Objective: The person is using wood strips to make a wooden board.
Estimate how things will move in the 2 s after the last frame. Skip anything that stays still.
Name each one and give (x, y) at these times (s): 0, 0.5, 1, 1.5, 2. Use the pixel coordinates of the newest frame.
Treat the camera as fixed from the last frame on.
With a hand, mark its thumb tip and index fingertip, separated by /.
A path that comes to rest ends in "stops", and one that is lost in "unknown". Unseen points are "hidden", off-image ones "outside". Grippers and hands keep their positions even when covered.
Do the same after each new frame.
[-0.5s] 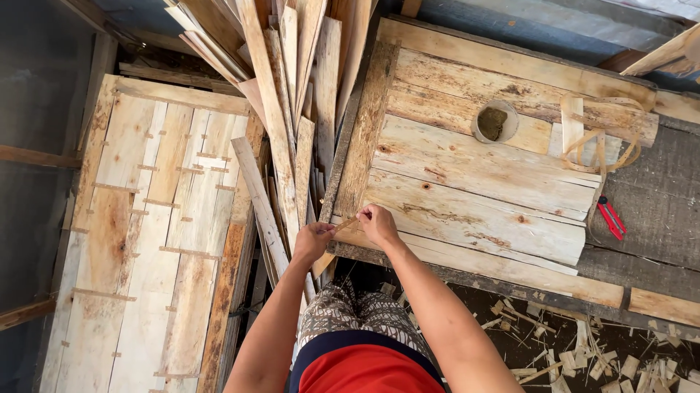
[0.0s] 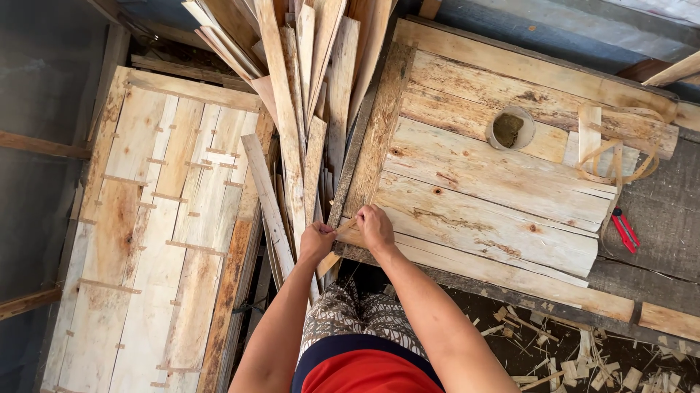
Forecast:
left hand: (335, 233)/(329, 234) (335, 234)/(329, 234) (333, 234)/(327, 235) (333, 232)/(325, 233) (347, 241)/(347, 242)
right hand: (355, 217)/(359, 218) (356, 217)/(360, 217) (355, 216)/(367, 207) (343, 221)/(362, 205) (342, 217)/(366, 200)

